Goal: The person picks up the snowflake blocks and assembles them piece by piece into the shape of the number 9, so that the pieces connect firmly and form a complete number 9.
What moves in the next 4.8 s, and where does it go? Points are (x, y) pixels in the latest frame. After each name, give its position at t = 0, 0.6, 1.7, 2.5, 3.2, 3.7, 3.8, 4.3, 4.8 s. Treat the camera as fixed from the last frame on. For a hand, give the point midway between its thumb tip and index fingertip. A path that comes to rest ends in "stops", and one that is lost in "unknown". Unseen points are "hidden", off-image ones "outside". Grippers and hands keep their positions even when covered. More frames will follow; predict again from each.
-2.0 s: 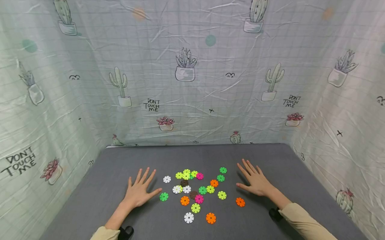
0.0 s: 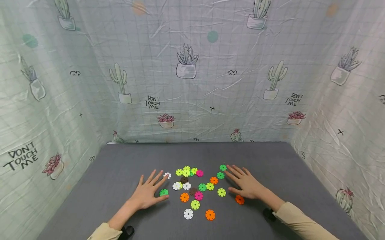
orange snowflake block: (185, 197) (185, 197) (185, 197) (184, 197) (184, 194) (187, 189) (188, 187) (193, 183) (194, 181)
yellow-green snowflake block: (210, 186) (210, 186) (210, 186) (210, 186) (210, 187) (212, 186) (212, 185) (205, 180) (201, 177)
left hand: (167, 186) (176, 190) (187, 197) (185, 199) (184, 194) (187, 188) (187, 187) (191, 183) (193, 181)
right hand: (225, 181) (219, 185) (210, 187) (208, 189) (208, 190) (208, 188) (207, 187) (203, 180) (198, 177)

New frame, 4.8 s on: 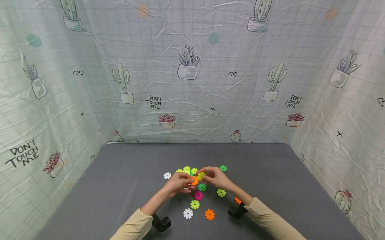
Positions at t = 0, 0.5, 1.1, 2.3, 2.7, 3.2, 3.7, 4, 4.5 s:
orange snowflake block: (194, 181) (194, 182) (194, 181) (195, 189) stops
yellow-green snowflake block: (201, 176) (199, 178) (198, 177) (198, 181) stops
right hand: (198, 177) (199, 177) (199, 178) (197, 179) (205, 178) (213, 179) (213, 181) (214, 181) (208, 181)

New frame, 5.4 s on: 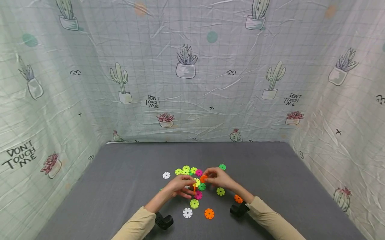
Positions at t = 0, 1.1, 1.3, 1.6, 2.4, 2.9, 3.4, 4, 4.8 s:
orange snowflake block: (203, 179) (199, 180) stops
right hand: (202, 180) (199, 181) (199, 181) (197, 182) (196, 179) (198, 177) (211, 186) (219, 191) (219, 190)

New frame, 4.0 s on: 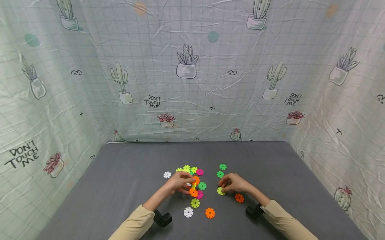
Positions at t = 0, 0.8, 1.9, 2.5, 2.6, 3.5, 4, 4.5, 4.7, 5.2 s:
orange snowflake block: (194, 193) (196, 194) (197, 193) (198, 195) (198, 196) (195, 199) (193, 200) (195, 198) (196, 199) (199, 200)
yellow-green snowflake block: (194, 187) (196, 188) (198, 189) (199, 190) (199, 191) (196, 194) stops
orange snowflake block: (196, 180) (198, 182) (200, 184) (201, 186) (201, 186) (199, 190) (196, 189) stops
yellow-green snowflake block: (221, 191) (220, 189) (207, 182) (205, 181) (204, 181) (201, 185) (200, 184) (197, 180) stops
right hand: (220, 190) (219, 189) (207, 182) (204, 181) (204, 181) (200, 184) (199, 182) (215, 178) (219, 177) (222, 175)

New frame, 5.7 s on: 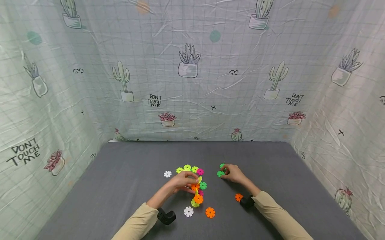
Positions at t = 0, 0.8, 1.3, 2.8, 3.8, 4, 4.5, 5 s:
green snowflake block: (221, 173) (212, 177) (206, 178) (202, 179) stops
right hand: (220, 175) (212, 177) (205, 178) (203, 180) (201, 178) stops

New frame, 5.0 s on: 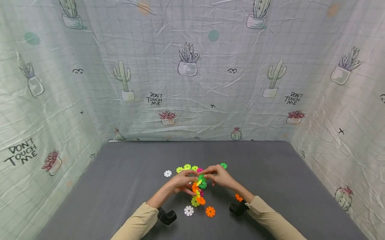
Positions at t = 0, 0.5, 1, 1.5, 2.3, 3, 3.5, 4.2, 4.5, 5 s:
orange snowflake block: (239, 197) (239, 197) (239, 197) (240, 197) (231, 187) (210, 179) (208, 179) (207, 177) stops
right hand: (201, 177) (200, 175) (215, 180) (234, 194) (229, 193) (209, 180) (206, 177) stops

